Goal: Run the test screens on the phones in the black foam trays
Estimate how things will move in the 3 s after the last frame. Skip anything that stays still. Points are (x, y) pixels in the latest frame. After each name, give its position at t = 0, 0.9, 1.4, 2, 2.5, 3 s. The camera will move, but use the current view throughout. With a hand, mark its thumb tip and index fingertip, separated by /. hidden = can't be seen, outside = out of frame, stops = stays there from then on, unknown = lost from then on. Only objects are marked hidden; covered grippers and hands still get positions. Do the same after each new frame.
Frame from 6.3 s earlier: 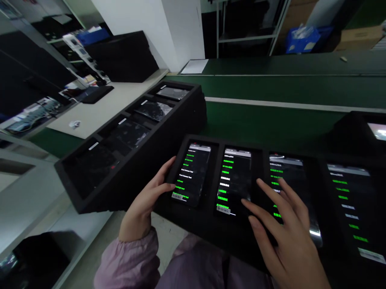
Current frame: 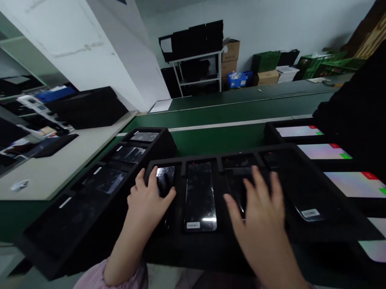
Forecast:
left hand: (168, 183)/(152, 166) (155, 181)/(148, 174) (152, 183)/(145, 174) (152, 183)/(141, 174) (153, 189)/(139, 176) (152, 195)/(140, 175)
right hand: (228, 193)/(239, 178) (298, 181)/(306, 183) (292, 183)/(295, 179) (204, 205)/(204, 196) (273, 197)/(262, 180) (292, 193)/(279, 176)

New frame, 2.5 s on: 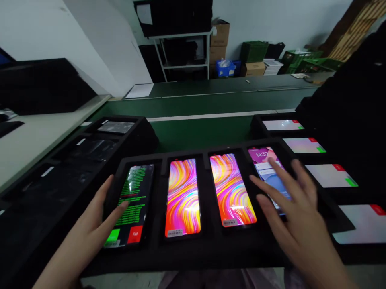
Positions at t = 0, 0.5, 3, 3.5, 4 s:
right hand: (263, 198)/(252, 179) (282, 192)/(270, 174) (295, 194)/(281, 203) (249, 213)/(233, 210) (197, 228)/(186, 214)

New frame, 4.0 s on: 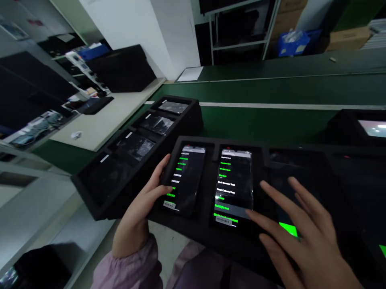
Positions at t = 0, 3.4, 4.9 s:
black foam tray of four phones: (138, 144) (271, 202) (272, 203)
left hand: (172, 182)/(167, 155) (204, 170)/(198, 146) (206, 157)/(200, 133)
right hand: (260, 233)/(242, 211) (351, 266)/(331, 224) (301, 196)/(317, 185)

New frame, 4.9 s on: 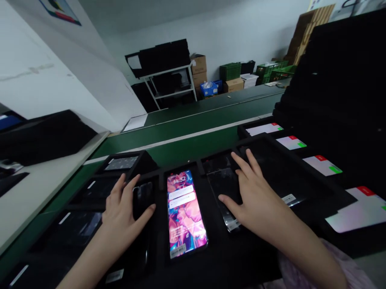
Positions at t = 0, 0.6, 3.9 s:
right hand: (218, 192)/(229, 179) (261, 166)/(269, 164) (239, 199)/(229, 189)

